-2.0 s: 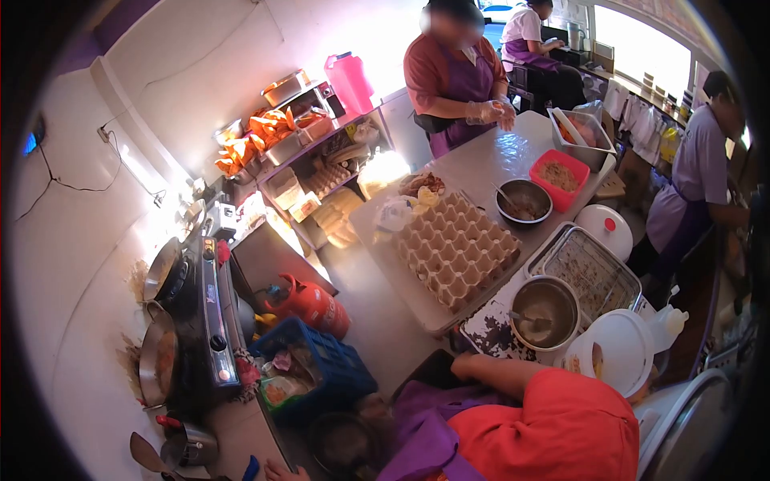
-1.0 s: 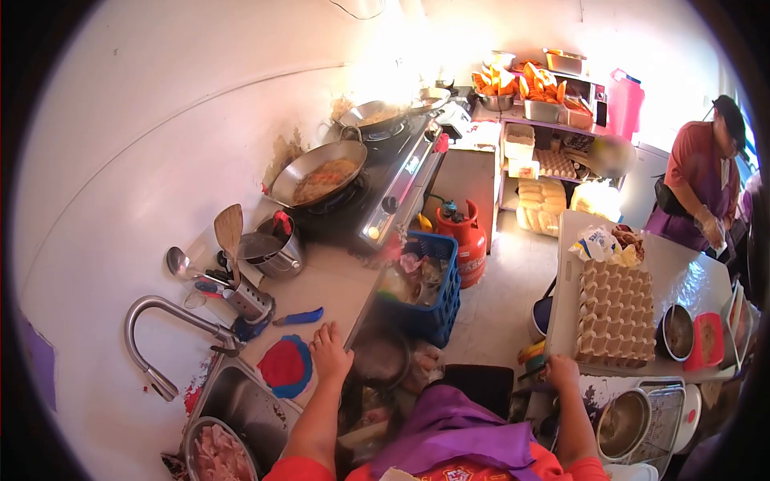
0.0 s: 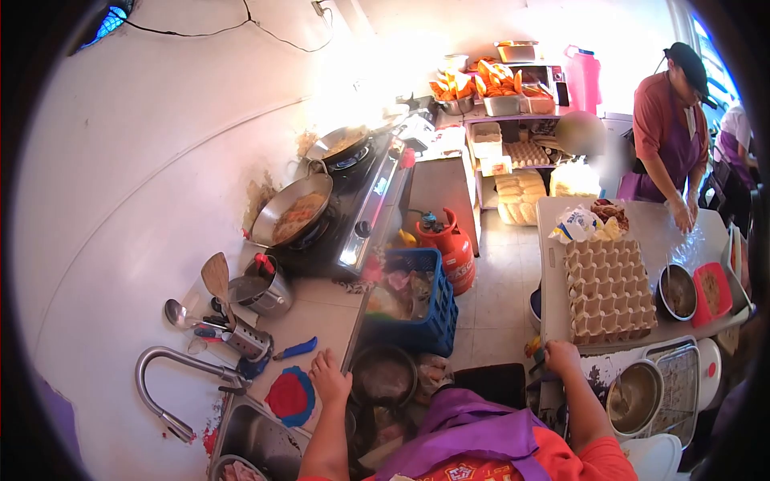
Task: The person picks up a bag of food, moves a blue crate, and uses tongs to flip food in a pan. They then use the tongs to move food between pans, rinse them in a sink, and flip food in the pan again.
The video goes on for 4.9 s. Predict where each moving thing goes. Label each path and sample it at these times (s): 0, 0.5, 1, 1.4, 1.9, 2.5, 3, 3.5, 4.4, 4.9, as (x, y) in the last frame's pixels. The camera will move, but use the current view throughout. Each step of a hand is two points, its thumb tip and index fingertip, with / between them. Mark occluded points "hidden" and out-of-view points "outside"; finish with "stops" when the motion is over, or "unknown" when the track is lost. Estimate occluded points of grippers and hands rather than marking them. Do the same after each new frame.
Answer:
red and blue round pot holder cloth: (290, 397) (290, 397) (290, 397) (290, 397) (288, 395) (337, 344) (321, 309) (306, 295) (328, 350) (292, 394)
left hand: (348, 374)/(328, 351) (348, 374)/(328, 350) (348, 373)/(326, 350) (348, 373)/(325, 350) (311, 377)/(290, 369) (357, 342)/(342, 331) (339, 297)/(323, 294) (320, 282)/(306, 281) (343, 360)/(335, 344) (323, 381)/(301, 372)

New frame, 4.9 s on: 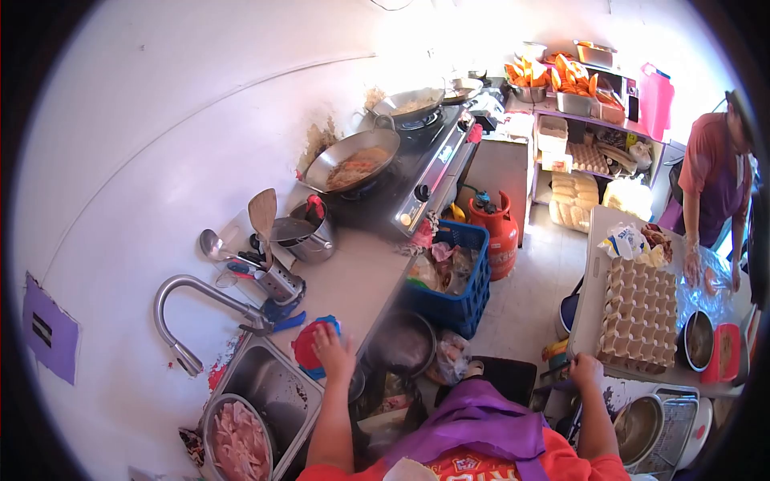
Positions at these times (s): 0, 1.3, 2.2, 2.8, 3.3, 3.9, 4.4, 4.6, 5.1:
left hand: (350, 337)/(330, 324) (524, 410)/(539, 401) outside unknown

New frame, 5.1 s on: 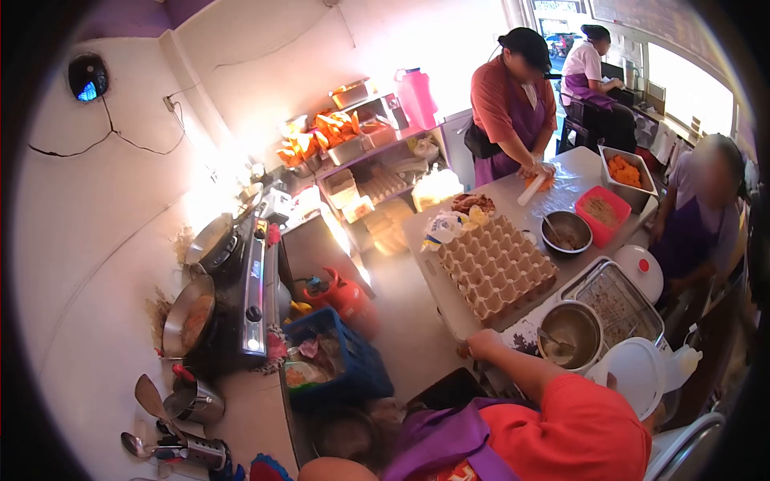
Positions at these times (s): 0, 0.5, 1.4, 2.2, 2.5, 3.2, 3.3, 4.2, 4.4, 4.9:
left hand: (446, 462)/(459, 441) outside unknown

